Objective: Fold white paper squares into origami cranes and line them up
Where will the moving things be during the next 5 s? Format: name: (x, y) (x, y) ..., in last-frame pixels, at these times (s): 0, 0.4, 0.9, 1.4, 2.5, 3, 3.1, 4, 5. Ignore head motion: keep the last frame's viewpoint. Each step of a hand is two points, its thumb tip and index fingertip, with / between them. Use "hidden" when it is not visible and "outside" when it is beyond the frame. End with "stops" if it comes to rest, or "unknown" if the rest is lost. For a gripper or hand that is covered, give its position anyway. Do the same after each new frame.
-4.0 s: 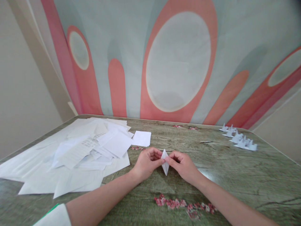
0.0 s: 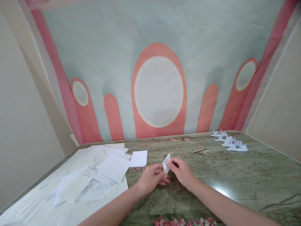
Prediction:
partly folded white paper crane: (166, 164) (167, 165) (166, 165) (167, 166) (166, 166) (166, 166) (165, 166) (164, 169) (164, 170)
left hand: (168, 173)/(167, 173) (164, 161)/(166, 166) (163, 162)/(165, 167) (163, 163)/(165, 167) (164, 164)/(166, 166) (164, 164)/(166, 166) (165, 165)/(166, 166) (166, 166)/(164, 168) (165, 165)/(163, 169)
right hand: (167, 163)/(167, 167) (168, 163)/(169, 168) (168, 163)/(168, 168) (167, 163)/(167, 168) (167, 163)/(166, 168) (167, 164)/(166, 169) (167, 165)/(166, 169) (166, 167)/(168, 171) (164, 169)/(170, 178)

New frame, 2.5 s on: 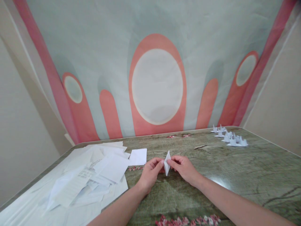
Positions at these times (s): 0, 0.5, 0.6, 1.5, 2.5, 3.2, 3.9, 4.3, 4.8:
partly folded white paper crane: (167, 163) (166, 163) (166, 164) (164, 167) (165, 168) (165, 174) (165, 171) (166, 162) (165, 162)
right hand: (168, 161)/(167, 166) (168, 162)/(167, 166) (168, 163)/(167, 167) (167, 165)/(169, 168) (165, 167)/(171, 175) (164, 172)/(173, 178) (165, 170)/(170, 177) (168, 161)/(168, 169) (168, 161)/(169, 171)

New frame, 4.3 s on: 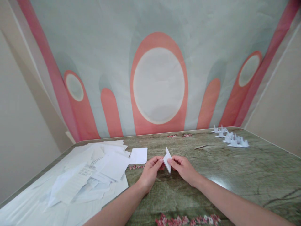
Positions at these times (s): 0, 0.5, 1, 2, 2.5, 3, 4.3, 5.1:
partly folded white paper crane: (167, 161) (166, 161) (166, 160) (167, 160) (170, 160) (166, 164) (165, 170) (167, 163)
left hand: (163, 159)/(166, 161) (166, 163)/(163, 160) (169, 167)/(168, 159) (166, 164)/(169, 157) (169, 172)/(170, 157) (167, 163)/(165, 163) stops
right hand: (168, 160)/(169, 168) (168, 160)/(170, 171) (169, 160)/(171, 171) (171, 161)/(170, 169) (169, 161)/(169, 167) (166, 166)/(169, 173) (166, 168)/(172, 176) (168, 161)/(171, 169)

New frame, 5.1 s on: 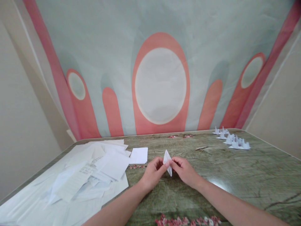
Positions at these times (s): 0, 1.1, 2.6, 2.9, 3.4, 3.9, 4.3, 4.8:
left hand: (168, 164)/(167, 166) (173, 170)/(173, 176) (165, 161)/(165, 167) (165, 161)/(166, 167) (164, 161)/(164, 168) (165, 162)/(164, 170) (166, 163)/(164, 171) (166, 163)/(165, 172)

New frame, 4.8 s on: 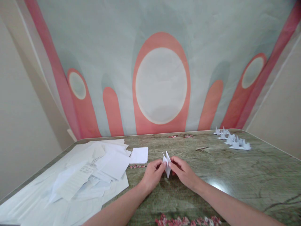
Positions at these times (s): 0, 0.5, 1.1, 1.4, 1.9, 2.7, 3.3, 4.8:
left hand: (166, 163)/(165, 171) (167, 165)/(166, 174) (167, 163)/(168, 173) (167, 163)/(168, 167) (167, 163)/(168, 164) (165, 161)/(165, 164) (163, 160)/(163, 163) (166, 162)/(166, 165)

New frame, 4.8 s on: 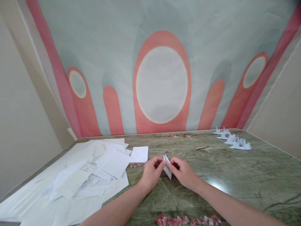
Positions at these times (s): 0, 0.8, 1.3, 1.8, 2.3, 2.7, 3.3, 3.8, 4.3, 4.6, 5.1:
right hand: (168, 164)/(172, 170) (166, 168)/(171, 173) (169, 162)/(171, 171) (172, 160)/(170, 155) (172, 164)/(169, 160) (172, 163)/(170, 160) (172, 163)/(170, 161) (172, 163)/(169, 163) (172, 163)/(170, 165) stops

